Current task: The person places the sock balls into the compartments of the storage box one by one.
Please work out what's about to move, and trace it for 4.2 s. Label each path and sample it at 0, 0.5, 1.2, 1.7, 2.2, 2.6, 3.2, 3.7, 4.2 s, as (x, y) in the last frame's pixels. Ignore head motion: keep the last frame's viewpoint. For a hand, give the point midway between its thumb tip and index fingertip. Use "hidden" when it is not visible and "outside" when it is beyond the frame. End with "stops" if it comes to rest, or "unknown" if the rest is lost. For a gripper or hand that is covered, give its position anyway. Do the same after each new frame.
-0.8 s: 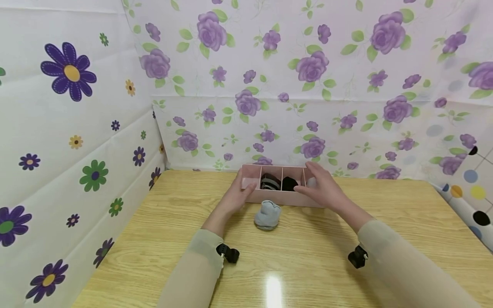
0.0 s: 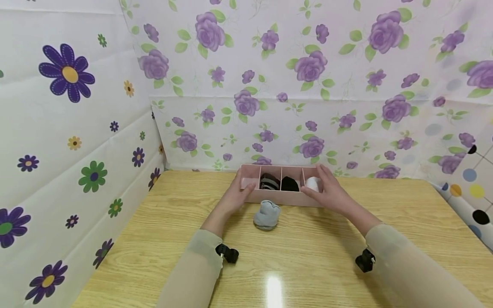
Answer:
light gray sock ball: (267, 216) (267, 216) (267, 216) (267, 216) (267, 216) (267, 216) (269, 218) (267, 227) (265, 230)

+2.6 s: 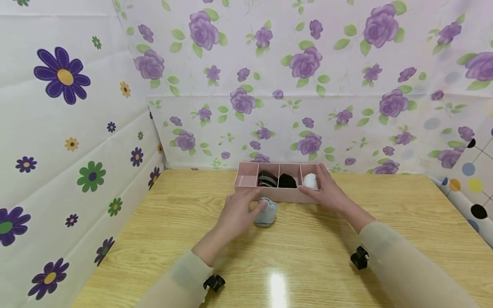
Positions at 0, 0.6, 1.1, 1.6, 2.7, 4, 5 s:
light gray sock ball: (265, 213) (266, 215) (265, 224) (263, 227) (263, 223) (247, 182) (244, 170)
left hand: (262, 194) (266, 203) (267, 213) (263, 219) (264, 221) (246, 182) (242, 169)

